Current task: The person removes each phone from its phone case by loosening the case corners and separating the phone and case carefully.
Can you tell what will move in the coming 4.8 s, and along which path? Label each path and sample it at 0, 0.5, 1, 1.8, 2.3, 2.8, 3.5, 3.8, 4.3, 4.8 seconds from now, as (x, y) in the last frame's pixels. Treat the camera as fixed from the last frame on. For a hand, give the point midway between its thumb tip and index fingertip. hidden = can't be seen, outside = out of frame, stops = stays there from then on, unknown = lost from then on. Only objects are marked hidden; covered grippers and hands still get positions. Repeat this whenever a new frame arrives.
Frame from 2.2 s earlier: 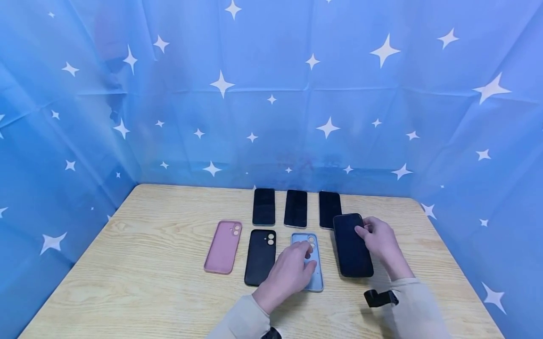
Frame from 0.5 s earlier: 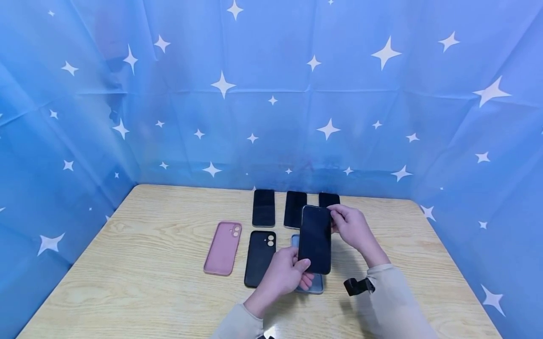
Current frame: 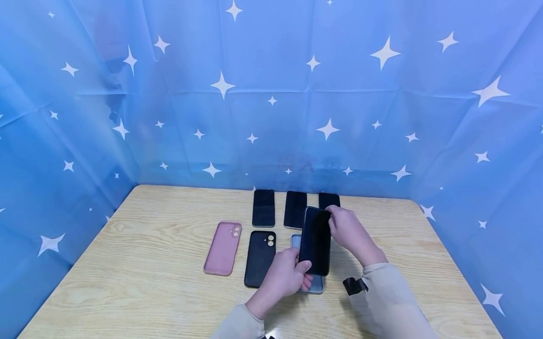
black-screen smartphone: (316, 241) (316, 243) (317, 244) (316, 241) (309, 233) (301, 224) (296, 218) (297, 219) (296, 216) (295, 214)
black phone case: (316, 242) (316, 244) (317, 245) (316, 242) (309, 234) (300, 224) (295, 219) (297, 220) (296, 217) (294, 215)
left hand: (317, 265) (316, 266) (315, 268) (313, 264) (310, 254) (303, 245) (297, 241) (299, 243) (298, 239) (296, 236)
right hand: (337, 212) (336, 216) (339, 219) (335, 215) (329, 219) (321, 227) (316, 236) (320, 243) (317, 237) (315, 235)

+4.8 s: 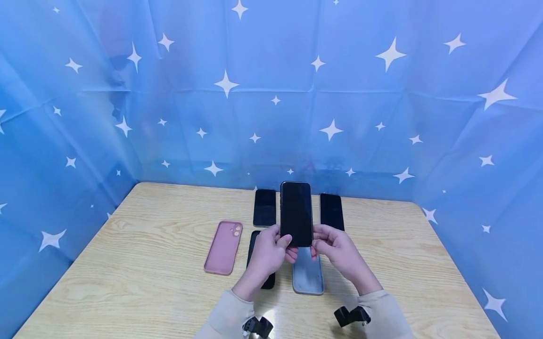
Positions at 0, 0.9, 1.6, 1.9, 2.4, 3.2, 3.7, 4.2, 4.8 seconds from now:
black-screen smartphone: (297, 215) (300, 214) (296, 216) (296, 216) (296, 218) (302, 219) (310, 221) (321, 220) (332, 217)
black phone case: (296, 216) (300, 215) (295, 217) (295, 217) (296, 219) (293, 220) (294, 223) (301, 226) (309, 230)
left hand: (298, 237) (301, 237) (298, 237) (298, 237) (298, 240) (299, 244) (306, 246) (309, 250) (315, 256)
right hand: (317, 236) (318, 239) (320, 238) (320, 240) (317, 243) (318, 245) (330, 240) (342, 237) (354, 234)

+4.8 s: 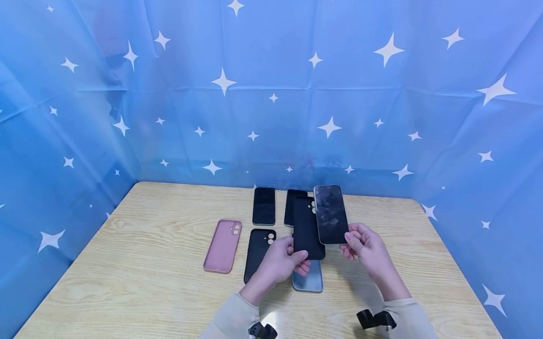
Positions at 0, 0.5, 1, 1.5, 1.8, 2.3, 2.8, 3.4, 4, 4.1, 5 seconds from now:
black-screen smartphone: (331, 215) (341, 214) (351, 214) (359, 214) (362, 216) (364, 218) (365, 220) (365, 216) stops
black phone case: (308, 228) (313, 232) (319, 236) (326, 240) (329, 242) (333, 245) (336, 247) (338, 249) (340, 249) stops
left hand: (313, 254) (318, 259) (323, 264) (329, 267) (331, 269) (334, 271) (338, 273) (340, 275) stops
right hand: (353, 231) (362, 230) (372, 230) (379, 230) (382, 231) (386, 232) (387, 231) (386, 228) (382, 230) (382, 229) (385, 225)

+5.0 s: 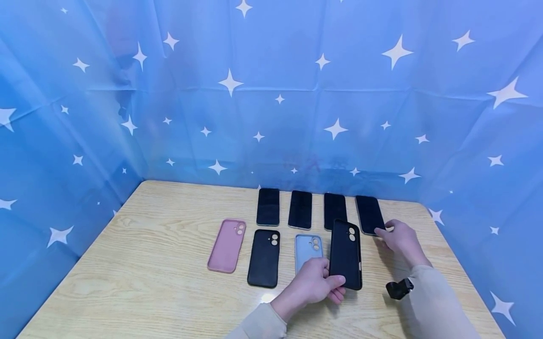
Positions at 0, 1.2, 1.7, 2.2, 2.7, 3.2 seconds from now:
black phone case: (346, 255) (347, 267) (350, 268) stops
left hand: (346, 281) (355, 293) (357, 300) (357, 301) (355, 298) (351, 274)
right hand: (390, 228) (376, 225) (375, 225) (375, 225) (374, 226) (369, 225)

